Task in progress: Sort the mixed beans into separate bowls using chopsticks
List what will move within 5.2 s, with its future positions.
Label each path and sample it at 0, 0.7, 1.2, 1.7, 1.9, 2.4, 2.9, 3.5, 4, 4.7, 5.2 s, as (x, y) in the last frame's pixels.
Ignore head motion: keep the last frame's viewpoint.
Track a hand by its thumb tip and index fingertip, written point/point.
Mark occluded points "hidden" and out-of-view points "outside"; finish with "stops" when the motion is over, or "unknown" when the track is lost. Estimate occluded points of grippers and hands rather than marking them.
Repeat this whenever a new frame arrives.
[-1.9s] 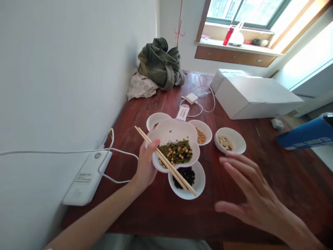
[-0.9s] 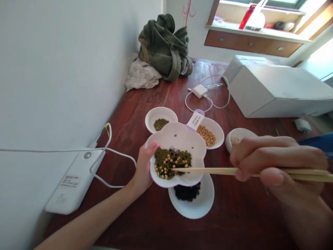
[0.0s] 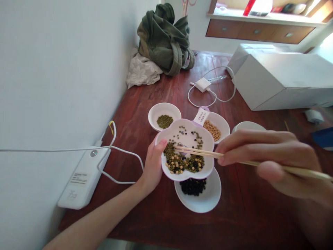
flower-shaped white and purple dish of mixed beans: (185, 149) (184, 141) (186, 144) (179, 138) (176, 133) (174, 126) (174, 127) (175, 128) (177, 131) (172, 134) (176, 131)
pair of wooden chopsticks: (245, 162) (252, 154) (260, 154) (272, 134) (275, 130) (258, 131) (244, 138) (257, 166) (287, 187) (242, 162) (217, 174)
white bowl of yellow soybeans: (215, 128) (215, 128) (215, 128) (215, 128) (215, 128) (211, 130) (203, 144) (194, 156) (196, 157) (186, 161) (163, 193)
white bowl of black beans: (198, 187) (198, 187) (198, 187) (198, 187) (198, 187) (198, 187) (198, 187) (198, 187) (233, 214) (212, 201) (212, 201)
left hand: (165, 138)/(173, 130) (163, 140)/(170, 133) (164, 142)/(173, 135) (159, 139)/(162, 132) (160, 138)/(162, 130) (164, 140)/(161, 123) (164, 140)/(162, 124) (161, 135)/(165, 125) (161, 138)/(164, 126) (153, 136)/(157, 131) (164, 139)/(167, 127)
right hand: (265, 175)/(226, 169) (254, 159)/(242, 161) (279, 153)/(252, 161) unknown

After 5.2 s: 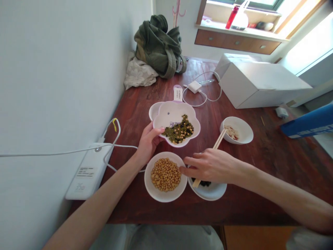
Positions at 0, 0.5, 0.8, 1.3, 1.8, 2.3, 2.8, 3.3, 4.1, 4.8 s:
flower-shaped white and purple dish of mixed beans: (176, 124) (174, 130) (173, 137) (175, 138) stops
pair of wooden chopsticks: (210, 158) (249, 125) (234, 134) (220, 138) (213, 138) (209, 148) (208, 147) (214, 146) (214, 147) (208, 145)
left hand: (166, 130)/(168, 121) (159, 128)/(160, 127) (154, 126)/(158, 126) (157, 126)/(166, 124) (157, 125)/(166, 124) (158, 126)/(165, 124) stops
right hand: (190, 170)/(180, 169) outside/(244, 129) (255, 125)/(232, 143) (240, 127)/(214, 148) (234, 123)/(213, 146) (238, 131)/(210, 153) (232, 131)/(211, 148) (239, 132)/(214, 150) (243, 130)/(216, 150) (221, 136)/(209, 147)

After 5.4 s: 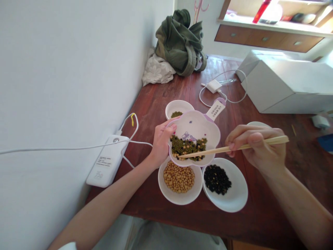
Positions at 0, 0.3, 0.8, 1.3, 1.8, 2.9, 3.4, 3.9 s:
pair of wooden chopsticks: (234, 148) (236, 148) (241, 149) (230, 148) (228, 147) (231, 152) (235, 150) (236, 154)
right hand: (252, 138)/(232, 150) (256, 136)/(233, 149) (273, 134)/(243, 151) (252, 136)/(229, 149) (248, 136)/(227, 149) (249, 140)/(230, 156) (254, 135)/(233, 152) (254, 139)/(232, 157)

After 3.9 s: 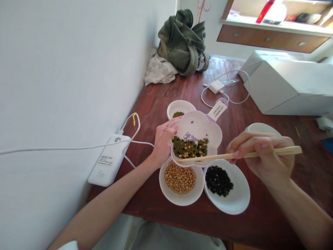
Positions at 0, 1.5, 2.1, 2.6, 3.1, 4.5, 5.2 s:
pair of wooden chopsticks: (239, 156) (240, 153) (240, 153) (249, 158) (239, 158) (240, 152) (233, 151)
right hand: (258, 141)/(236, 159) (262, 140)/(234, 151) (277, 137)/(235, 155) (286, 148)/(243, 161) (271, 148)/(233, 161) (271, 132)/(238, 154) (265, 130)/(238, 152)

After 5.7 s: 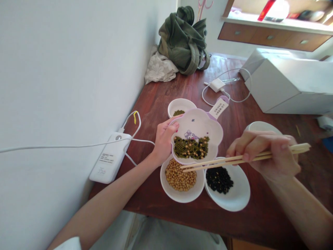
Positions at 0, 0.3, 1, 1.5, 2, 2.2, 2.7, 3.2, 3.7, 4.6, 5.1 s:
pair of wooden chopsticks: (245, 158) (254, 170) (255, 156) (255, 157) (253, 156) (253, 153) (258, 161) (246, 152) (244, 153) (249, 156) (249, 158)
right hand: (283, 144)/(247, 165) outside/(261, 177) (274, 143)/(243, 159) (283, 147)/(248, 163) (278, 145)/(245, 161) (284, 142)/(247, 161) (304, 147)/(256, 165) (267, 139)/(237, 152) (266, 138)/(240, 155) (266, 148)/(241, 159) (271, 155)/(243, 162)

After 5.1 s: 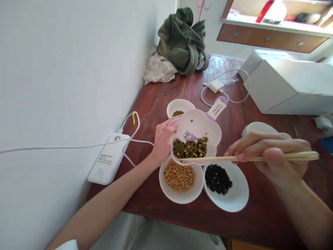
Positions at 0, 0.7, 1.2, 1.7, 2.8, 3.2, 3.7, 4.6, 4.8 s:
pair of wooden chopsticks: (248, 158) (256, 159) (250, 156) (245, 152) (253, 153) (239, 150) (240, 151) (246, 152) (245, 151)
right hand: (269, 155)/(241, 162) (276, 157)/(248, 163) (270, 152)/(243, 160) (260, 142)/(238, 157) (282, 147)/(249, 156) (254, 142)/(235, 153) (259, 141)/(238, 153) (262, 142)/(243, 157) (261, 141)/(244, 157)

